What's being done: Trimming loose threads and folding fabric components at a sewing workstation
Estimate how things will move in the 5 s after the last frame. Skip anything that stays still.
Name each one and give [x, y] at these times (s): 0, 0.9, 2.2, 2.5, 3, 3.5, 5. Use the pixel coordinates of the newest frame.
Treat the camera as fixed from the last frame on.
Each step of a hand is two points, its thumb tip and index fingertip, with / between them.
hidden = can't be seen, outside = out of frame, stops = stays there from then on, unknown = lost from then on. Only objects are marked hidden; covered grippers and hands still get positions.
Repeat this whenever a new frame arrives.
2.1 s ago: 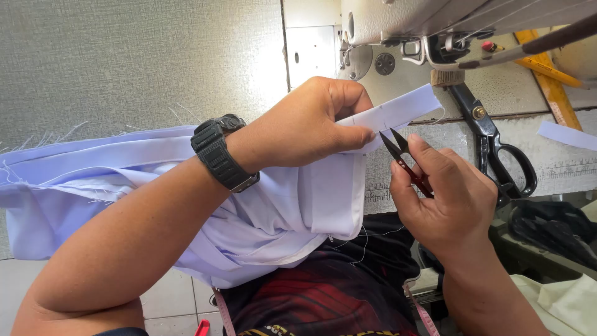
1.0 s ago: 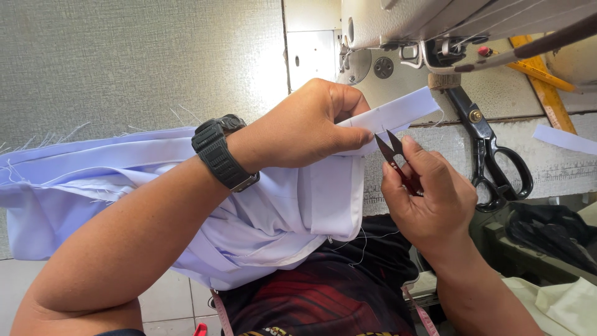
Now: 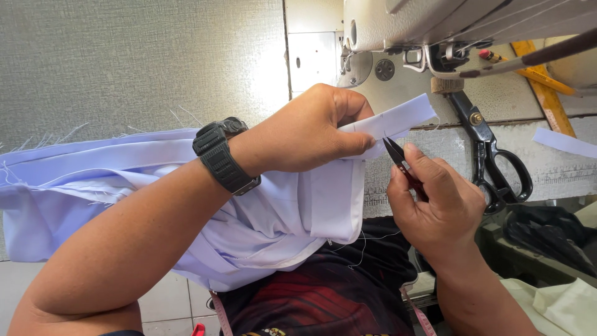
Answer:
lavender fabric garment: [247, 210] [247, 211] [185, 180] [181, 185] [184, 185] [226, 228] [219, 226]
small red-handled thread snips: [403, 166] [412, 166] [433, 157] [434, 154] [433, 159] [434, 167] [402, 164]
left hand: [369, 144]/[365, 143] [372, 142]/[363, 146] [380, 158]/[370, 167] [389, 164]/[373, 169] [398, 167]/[375, 166] [370, 150]/[367, 144] [376, 152]/[362, 145]
right hand: [399, 166]/[410, 151] [402, 166]/[418, 149] [419, 160]/[448, 143] [423, 164]/[445, 146] [422, 168]/[448, 155] [418, 168]/[450, 167] [395, 168]/[399, 164]

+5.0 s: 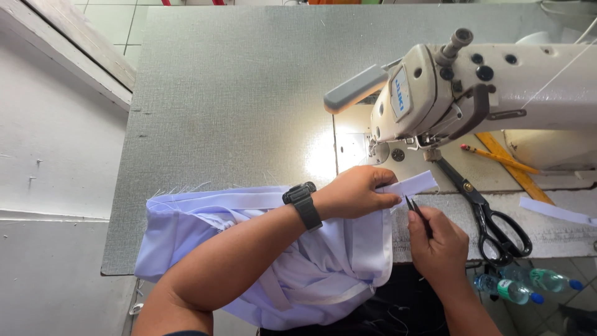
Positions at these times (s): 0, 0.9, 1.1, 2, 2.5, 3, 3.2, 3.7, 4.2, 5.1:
lavender fabric garment: [285, 254] [299, 250] [297, 248] [304, 244] stops
left hand: [398, 201]/[388, 197] [399, 200]/[388, 199] [398, 199]/[391, 197] [402, 196]/[402, 196] stops
right hand: [413, 216]/[416, 215] [418, 220]/[420, 218] [418, 218]/[414, 218] [420, 214]/[418, 227] [417, 212]/[417, 224] [411, 213]/[420, 199] [408, 215]/[417, 199] [410, 214]/[416, 203] stops

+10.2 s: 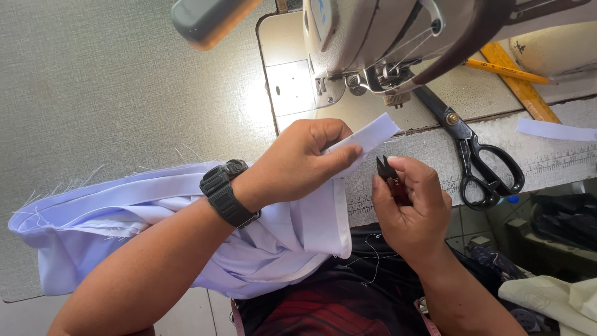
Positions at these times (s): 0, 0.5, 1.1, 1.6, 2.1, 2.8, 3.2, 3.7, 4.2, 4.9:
small red-handled thread snips: [391, 179] [384, 183] [382, 183] [381, 180] [394, 178] [409, 176] [404, 179] stops
left hand: [354, 146]/[357, 152] [354, 144]/[351, 165] [357, 145]/[354, 164] [355, 144]/[352, 163] [351, 134]/[354, 168] [352, 151]/[360, 178] [349, 157]/[357, 177] [349, 171]/[352, 176] [352, 155]/[366, 149] [337, 136]/[348, 138]
right hand: [382, 176]/[392, 161] [373, 179]/[383, 164] [372, 179]/[379, 163] [373, 179]/[384, 161] [384, 180]/[402, 158] [404, 181]/[421, 158] [397, 183]/[410, 157] [395, 182]/[409, 155] [402, 187]/[413, 158] [400, 185]/[410, 156]

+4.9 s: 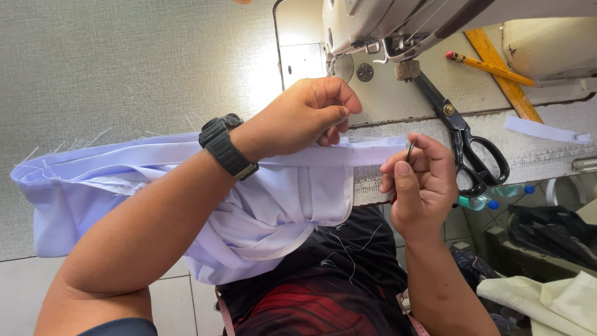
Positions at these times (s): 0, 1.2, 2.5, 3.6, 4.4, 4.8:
small red-handled thread snips: [408, 159] [417, 156] [399, 128] [399, 128] [427, 153] [417, 159]
left hand: [345, 115]/[356, 117] [359, 147]/[360, 140] [359, 127]/[348, 135] [357, 156]/[364, 155] [357, 128]/[358, 138] [356, 127]/[357, 136]
right hand: [402, 164]/[412, 138] [411, 157]/[424, 134] [406, 182]/[404, 183] [395, 147]/[392, 141] [423, 146]/[429, 143] [425, 164]/[424, 164]

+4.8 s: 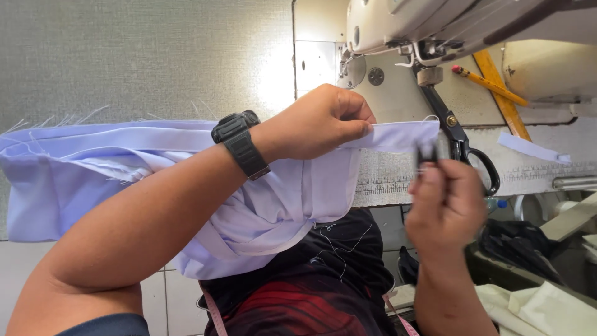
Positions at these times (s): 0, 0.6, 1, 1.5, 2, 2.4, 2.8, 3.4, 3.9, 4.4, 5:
small red-handled thread snips: [427, 163] [395, 150] [382, 151] [393, 153] [386, 160] [386, 156] [464, 145] [417, 120] stops
large black tailor's shears: [458, 138] [458, 138] [458, 138] [458, 138] [458, 138] [458, 138] [458, 138] [469, 127] [476, 130] stops
left hand: [369, 127]/[368, 136] [369, 128]/[369, 137] [364, 138]/[366, 143] [365, 134]/[365, 139] [359, 133]/[366, 138] [354, 135]/[364, 141] [360, 139]/[364, 142] [368, 143]/[372, 142] [364, 160]/[366, 132] [356, 158]/[364, 140] [349, 134]/[348, 133]
right hand: [433, 169]/[431, 169] [406, 152]/[400, 155] [392, 156]/[387, 159] [399, 154]/[391, 154] [378, 167]/[389, 148] [376, 158]/[387, 142] [450, 141]/[469, 128] [410, 143]/[422, 122] [425, 142]/[425, 148] [402, 150]/[422, 111] [391, 142]/[392, 139]

